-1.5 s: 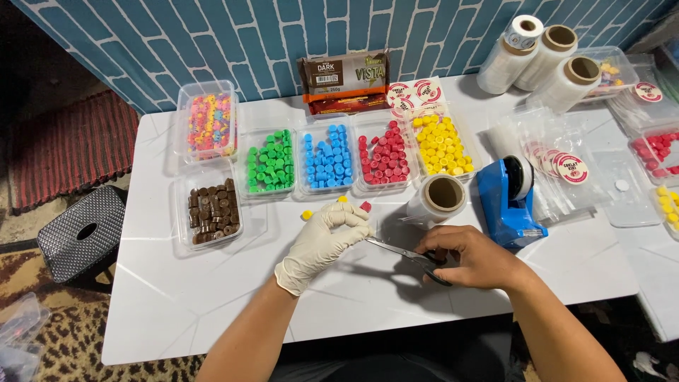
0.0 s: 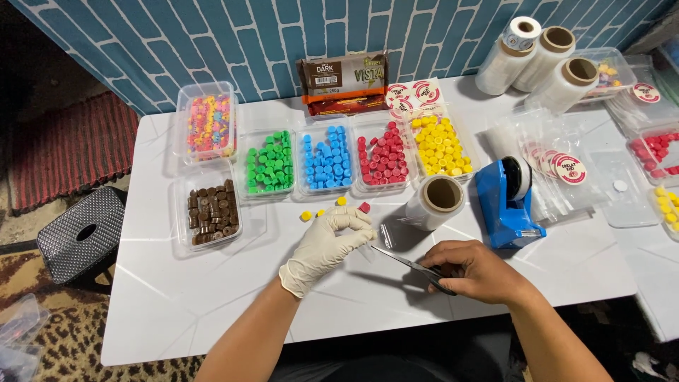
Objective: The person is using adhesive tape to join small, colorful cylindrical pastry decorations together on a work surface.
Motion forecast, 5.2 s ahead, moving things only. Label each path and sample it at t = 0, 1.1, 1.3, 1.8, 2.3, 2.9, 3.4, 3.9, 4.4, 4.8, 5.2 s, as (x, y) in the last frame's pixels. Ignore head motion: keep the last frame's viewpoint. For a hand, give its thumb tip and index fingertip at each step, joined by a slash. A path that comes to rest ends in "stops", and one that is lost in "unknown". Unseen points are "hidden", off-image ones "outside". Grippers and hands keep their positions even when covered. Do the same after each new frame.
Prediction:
black-handled scissors: (420, 268) (421, 261) (437, 264) stops
roll of clear plastic wrap: (434, 204) (434, 204) (434, 204) (439, 199) (459, 190) stops
small piece of clear plastic film: (368, 238) (368, 238) (368, 238) (365, 237) (361, 232) (356, 230) (357, 226) (362, 221) (364, 222) (368, 223) (366, 227)
left hand: (373, 236)/(373, 232) (351, 234)/(355, 239) (346, 232)/(350, 238) (342, 230)/(348, 235) (326, 217)/(334, 221) (348, 233)/(350, 229) (347, 219)/(345, 219) (349, 218)/(348, 218) (353, 217)/(351, 218) (344, 205)/(348, 199) (364, 226)/(362, 225)
right hand: (428, 286)/(420, 268) (441, 281)/(434, 270) (456, 251)/(466, 241) (442, 221)/(455, 158) (452, 206)/(479, 148) (370, 221)/(349, 203) (363, 219)/(361, 210) (375, 210)/(374, 201) (379, 207)/(380, 196) (381, 209)/(378, 201) (376, 216)/(371, 207)

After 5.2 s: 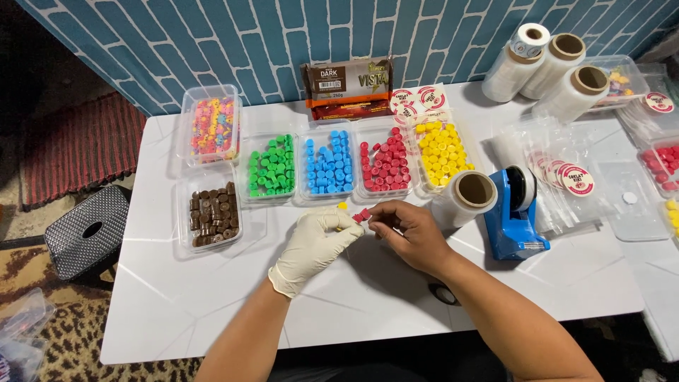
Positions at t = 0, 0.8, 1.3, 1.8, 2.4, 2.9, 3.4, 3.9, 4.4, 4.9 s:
small piece of clear plastic film: (365, 235) (345, 222) (339, 212) (345, 207) (354, 212) (355, 212) (357, 213) (357, 215) (362, 225) (362, 225)
red cylindrical candy: hidden hidden hidden (369, 208) (373, 212) (382, 201) (376, 209) (372, 210) (366, 223) (365, 223)
left hand: (363, 233)/(360, 232) (339, 208)/(338, 205) (331, 204)/(333, 203) (341, 206)/(346, 204) (347, 208)/(351, 207) (345, 205)/(350, 203) (349, 206)/(352, 204) (355, 213)/(355, 210) (361, 224)/(362, 221) (361, 226)/(360, 222)
right hand: (375, 223)/(370, 215) (383, 176)/(375, 159) (362, 146)/(358, 132) (372, 212)/(372, 195) (373, 218)/(372, 199) (383, 208)/(386, 203) (377, 219)/(380, 206) (377, 215)/(381, 194) (365, 223)/(360, 217) (364, 226)/(362, 216)

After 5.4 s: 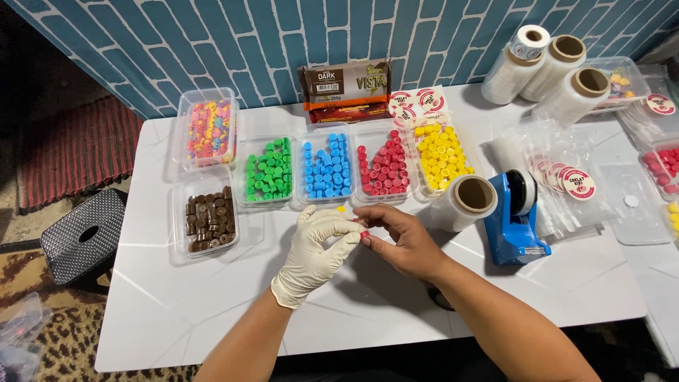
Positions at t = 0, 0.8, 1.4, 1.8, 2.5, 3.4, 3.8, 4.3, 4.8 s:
small piece of clear plastic film: (361, 236) (361, 232) (362, 227) (369, 230) (377, 217) (369, 241) (365, 241) (363, 248) (363, 247)
red cylindrical candy: (364, 235) (363, 229) (364, 224) (369, 228) (377, 213) (367, 239) (362, 239) (360, 246) (359, 244)
left hand: (362, 237)/(362, 232) (357, 232)/(358, 225) (361, 230)/(358, 224) (367, 239)/(367, 233) (393, 270)/(379, 226) (378, 244)/(375, 227) (376, 246)/(373, 237) (377, 255)/(367, 241) (371, 249)/(362, 239)
right hand: (362, 239)/(354, 212) (361, 234)/(363, 224) (365, 228)/(368, 221) (370, 225)/(374, 225) (381, 218)/(385, 218) (372, 236)/(374, 239) (370, 239)/(365, 245) (368, 260)/(365, 253) (370, 253)/(364, 246)

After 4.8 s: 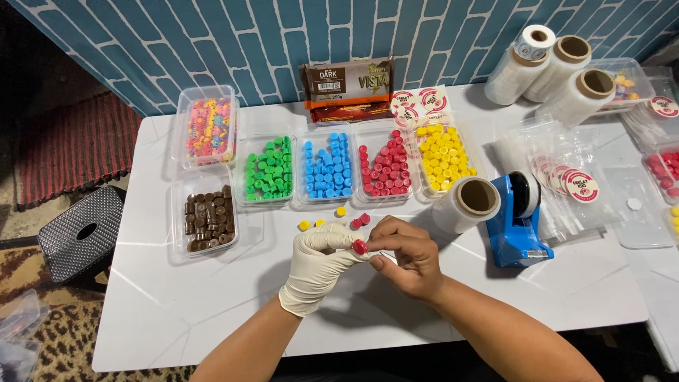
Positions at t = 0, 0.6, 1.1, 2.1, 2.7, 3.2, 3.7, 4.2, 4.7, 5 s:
small piece of clear plastic film: (364, 249) (367, 245) (367, 244) (363, 235) (363, 236) stops
red cylindrical candy: (360, 246) (363, 244) (362, 244) (368, 235) (368, 236) (365, 239) (367, 242) (368, 236) stops
left hand: (372, 251)/(363, 240) (376, 251)/(369, 237) (375, 251)/(366, 240) (362, 237)/(359, 231) (362, 235)/(362, 230) (361, 235)/(354, 227) (365, 243)/(342, 202) (361, 235)/(349, 211) (371, 242)/(366, 222) (367, 238)/(363, 228)
right hand: (371, 255)/(365, 248) (371, 237)/(370, 249) (369, 236)/(371, 238) (366, 235)/(365, 236) (366, 237)/(365, 240) (365, 238)/(354, 234) (367, 243)/(358, 231) (370, 237)/(359, 225) (370, 236)/(377, 221) (368, 238)/(372, 227)

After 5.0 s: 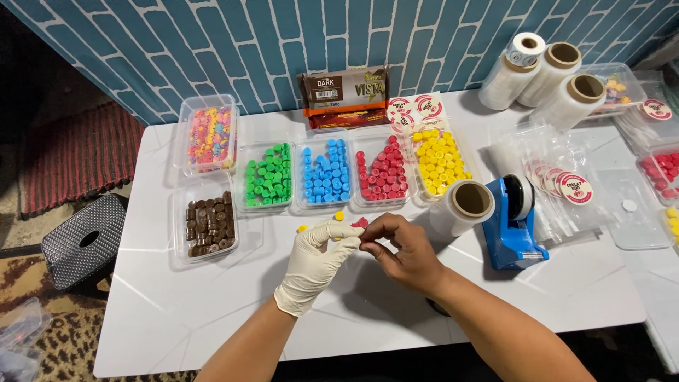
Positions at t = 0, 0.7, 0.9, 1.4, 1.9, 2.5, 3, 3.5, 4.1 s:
left hand: (364, 241)/(360, 231) (364, 231)/(365, 218) (365, 235)/(367, 220) (367, 241)/(365, 227) (368, 245)/(367, 225) (371, 246)/(368, 230) (368, 241)/(367, 231) (357, 233)/(358, 224) (359, 233)/(363, 226)
right hand: (365, 241)/(369, 230) (358, 242)/(359, 226) (362, 238)/(356, 225) (361, 240)/(353, 231) (363, 246)/(359, 238) (366, 236)/(367, 239) (363, 237)/(367, 240) (360, 239)/(356, 236) (364, 240)/(364, 244)

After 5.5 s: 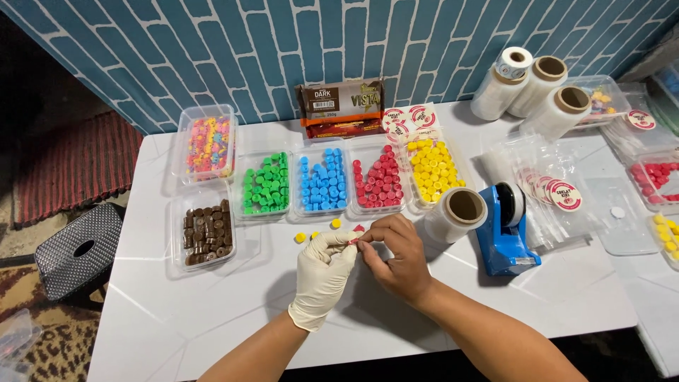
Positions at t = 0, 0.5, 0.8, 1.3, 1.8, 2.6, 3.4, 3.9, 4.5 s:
small piece of clear plastic film: (355, 245) (353, 244) (352, 244) (350, 243) (350, 254) stops
left hand: (357, 244)/(354, 234) (351, 246)/(353, 238) (350, 246)/(351, 234) (342, 228)/(357, 221) (350, 241)/(357, 229) (360, 238)/(360, 230) (352, 236)/(350, 235) (347, 243)/(349, 243) (348, 241)/(351, 244)
right hand: (361, 240)/(361, 241) (361, 249)/(363, 249) (356, 241)/(356, 241) (354, 241)/(353, 240) (357, 241)/(355, 247) (355, 247)/(358, 251) (384, 280)/(386, 285) (534, 244)/(516, 247) (529, 271)/(525, 273)

